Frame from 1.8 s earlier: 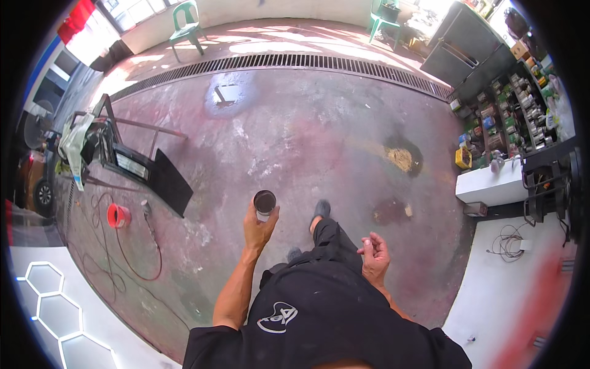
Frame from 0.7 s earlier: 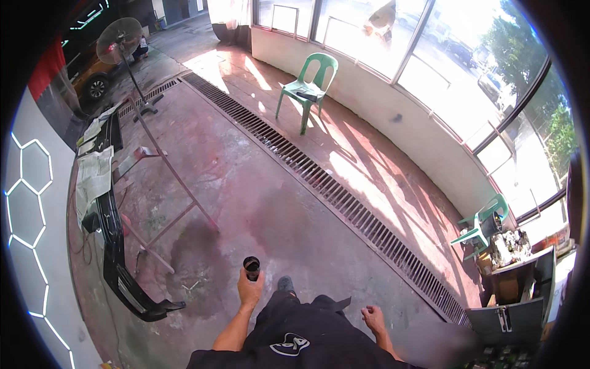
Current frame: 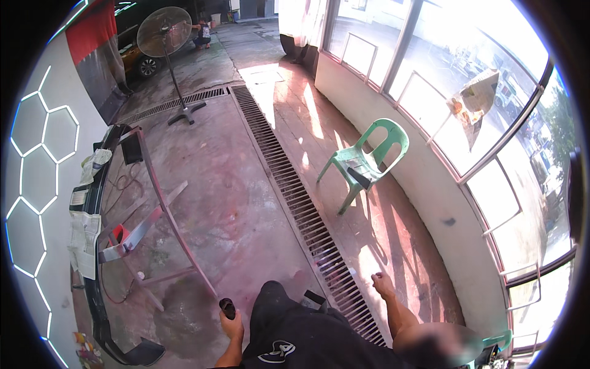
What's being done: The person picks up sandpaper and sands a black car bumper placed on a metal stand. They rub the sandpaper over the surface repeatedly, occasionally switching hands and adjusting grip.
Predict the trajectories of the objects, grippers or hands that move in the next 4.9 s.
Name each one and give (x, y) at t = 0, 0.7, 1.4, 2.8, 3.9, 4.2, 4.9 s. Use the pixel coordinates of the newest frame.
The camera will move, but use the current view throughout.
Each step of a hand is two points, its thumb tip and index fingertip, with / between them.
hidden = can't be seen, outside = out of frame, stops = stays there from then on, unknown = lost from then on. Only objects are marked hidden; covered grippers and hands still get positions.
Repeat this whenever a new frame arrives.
black paint cup: (227, 308) (222, 174) (251, 125) (265, 67) (262, 91) stops
left hand: (237, 311)/(227, 309) (230, 176)/(221, 176) (257, 124)/(250, 127) (268, 66)/(264, 68) (266, 89)/(264, 93) (264, 88)/(263, 92) (262, 86)/(258, 90)
right hand: (372, 275)/(374, 276) (325, 215)/(328, 222) (318, 103)/(320, 108) (293, 57)/(296, 59) (286, 60)/(285, 61) stops

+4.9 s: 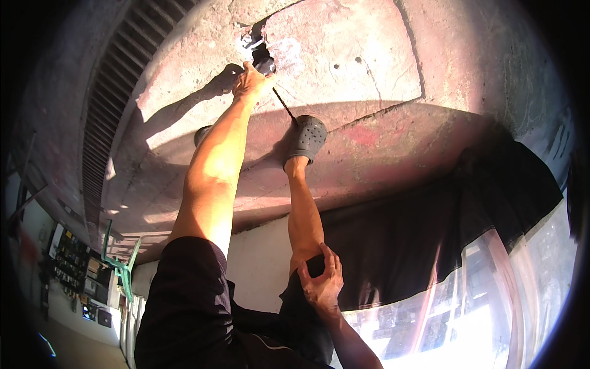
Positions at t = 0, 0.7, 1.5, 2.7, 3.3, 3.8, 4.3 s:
black paint cup: (264, 65) (266, 70) (256, 96) (125, 286) (115, 263) (68, 269) (75, 257)
left hand: (271, 76)/(246, 65) (275, 80)/(254, 70) (263, 106)/(250, 108) (122, 286)/(129, 284) (106, 258)/(112, 257) (64, 266)/(67, 265) (68, 249)/(73, 248)
right hand: (302, 264)/(322, 245) (303, 263)/(322, 245) (307, 255)/(328, 237) (59, 192)/(65, 176) (36, 216)/(37, 207) (36, 205)/(37, 201) (31, 216)/(31, 211)

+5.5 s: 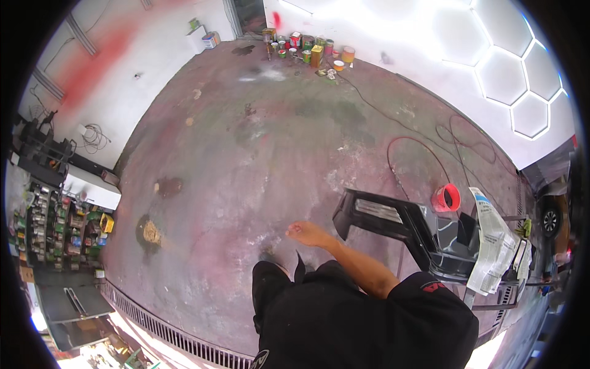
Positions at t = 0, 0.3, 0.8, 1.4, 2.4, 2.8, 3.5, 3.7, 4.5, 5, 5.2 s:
black paint cup: (259, 319) (198, 252) (190, 83) (216, 94) (288, 11) (294, 21) (311, 40) (313, 41) (318, 44) (315, 43) (311, 40)
yellow rectangular thinner can: (316, 57) (316, 57) (316, 57) (316, 57) (316, 57) (316, 57) (321, 54) (323, 51) stops
left hand: (271, 329)/(266, 331) (216, 258)/(214, 259) (194, 103)/(190, 100) (221, 115)/(218, 117) (288, 24)/(284, 23) (292, 35)/(291, 33) (307, 50)/(309, 47) (309, 51)/(312, 48) (314, 54)/(318, 51) (312, 53)/(315, 50) (310, 49)/(311, 47)
right hand: (288, 236)/(293, 231) (273, 175)/(281, 177) (289, 136)/(296, 143) (304, 73)/(309, 80) (317, 44)/(321, 51) (315, 46)/(322, 51) (315, 53)/(325, 51) (318, 50)/(326, 48) stops

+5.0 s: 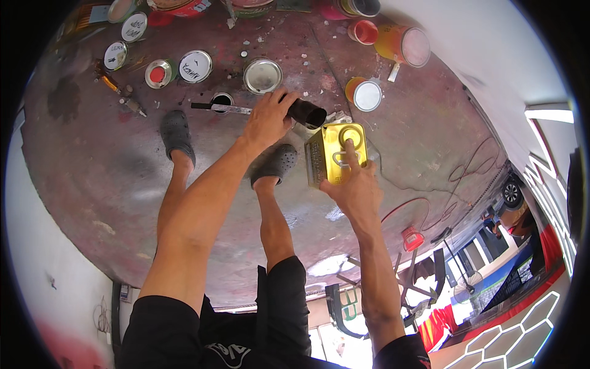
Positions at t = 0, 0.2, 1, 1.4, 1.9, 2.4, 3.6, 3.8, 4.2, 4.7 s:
black paint cup: (306, 113) (282, 93) (165, 35) (170, 31) (170, 26) stops
yellow rectangular thinner can: (337, 154) (331, 134) (312, 91) (312, 92) (315, 96) stops
left hand: (287, 121)/(296, 94) (276, 110)/(276, 79) (177, 44)/(167, 36) (182, 35)/(169, 26) (142, 104)/(127, 103) (158, 206)/(144, 207) (148, 266)/(150, 235) (159, 274)/(166, 249) (202, 290)/(183, 264) (180, 262)/(148, 239)
right hand: (326, 185)/(351, 142) (319, 163)/(350, 123) (303, 114)/(346, 97) (296, 116)/(349, 104) (303, 123)/(358, 120) (275, 260)/(297, 246) (258, 350)/(265, 339) (270, 347)/(272, 339) (288, 312)/(286, 305) (312, 134)/(310, 135)

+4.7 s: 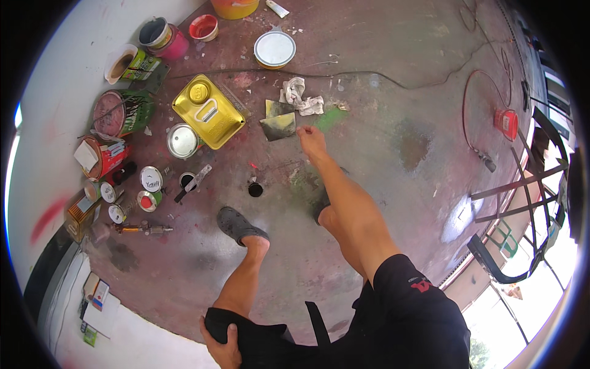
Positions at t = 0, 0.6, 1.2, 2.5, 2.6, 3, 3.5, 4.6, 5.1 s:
yellow-stained dark square sheet: (278, 126) (287, 141) (453, 284) hidden hidden hidden hidden hidden hidden
yellow-edged gray square sheet: (278, 108) (278, 108) (506, 270) hidden hidden hidden hidden hidden hidden
left hand: (232, 326)/(201, 317) (237, 325)/(210, 314) (444, 282)/(431, 260) unknown
right hand: (297, 126)/(300, 128) (301, 134)/(306, 135) (466, 286)/(461, 271) unknown

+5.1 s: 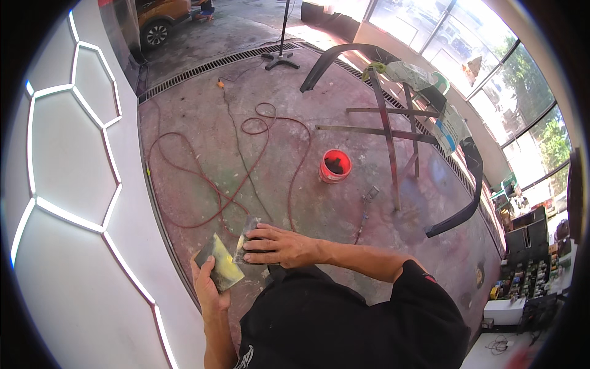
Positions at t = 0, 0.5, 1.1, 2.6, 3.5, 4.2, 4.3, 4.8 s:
yellow-stained dark square sheet: (219, 263) (174, 188) (176, 129) (162, 53) (170, 46) (171, 45) (169, 45) (178, 46)
yellow-edged gray square sheet: (249, 242) (203, 179) (202, 118) (173, 42) (171, 37) (168, 46) (173, 49) (172, 52)
left hand: (209, 259)/(205, 249) (169, 187)/(165, 178) (173, 124)/(174, 119) (159, 52)/(161, 50) (170, 43)/(173, 44) (172, 42)/(177, 41) (171, 42)/(175, 41) (178, 45)/(182, 42)
right hand: (276, 256)/(246, 260) (208, 201)/(184, 193) (206, 132)/(197, 113) (174, 46)/(167, 44) (170, 40)/(172, 36) (165, 54)/(163, 44) (171, 55)/(170, 46) (171, 57)/(170, 51)

